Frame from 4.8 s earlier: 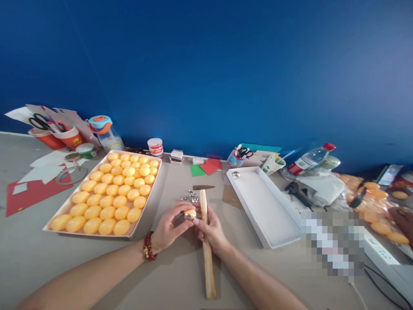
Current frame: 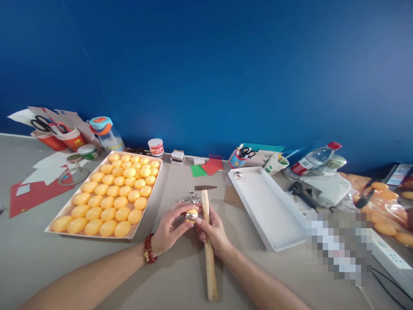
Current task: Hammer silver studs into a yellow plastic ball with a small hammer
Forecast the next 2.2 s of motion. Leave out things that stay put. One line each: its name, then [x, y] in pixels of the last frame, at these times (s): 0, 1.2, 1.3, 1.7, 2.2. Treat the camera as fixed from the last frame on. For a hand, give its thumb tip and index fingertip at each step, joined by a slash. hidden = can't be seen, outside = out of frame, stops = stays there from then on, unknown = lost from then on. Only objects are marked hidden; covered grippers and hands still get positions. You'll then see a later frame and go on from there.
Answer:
small wooden-handled hammer: [208, 239] [207, 240] [207, 240] [219, 227] [214, 224]
left hand: [192, 222]/[196, 209] [192, 225]/[197, 213] [192, 223]/[196, 212] [185, 211]/[190, 203] [188, 217]/[190, 205]
right hand: [196, 217]/[197, 206] [196, 221]/[194, 210] [197, 220]/[194, 210] [208, 208]/[210, 200] [199, 217]/[201, 210]

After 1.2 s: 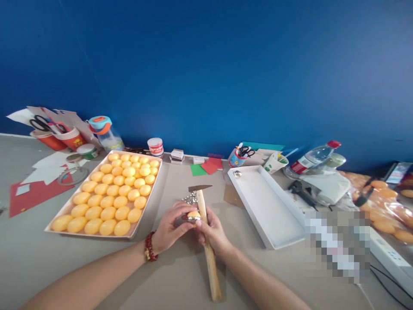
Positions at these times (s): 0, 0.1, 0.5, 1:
yellow ball with silver studs: [194, 218] [193, 218] [189, 210] [187, 212]
small wooden-handled hammer: [207, 239] [207, 238] [219, 225] [213, 223]
left hand: [192, 224]/[197, 212] [191, 221]/[196, 210] [184, 209]/[190, 202] [188, 216]/[190, 204]
right hand: [196, 220]/[194, 209] [197, 219]/[194, 209] [208, 207]/[209, 198] [199, 216]/[201, 209]

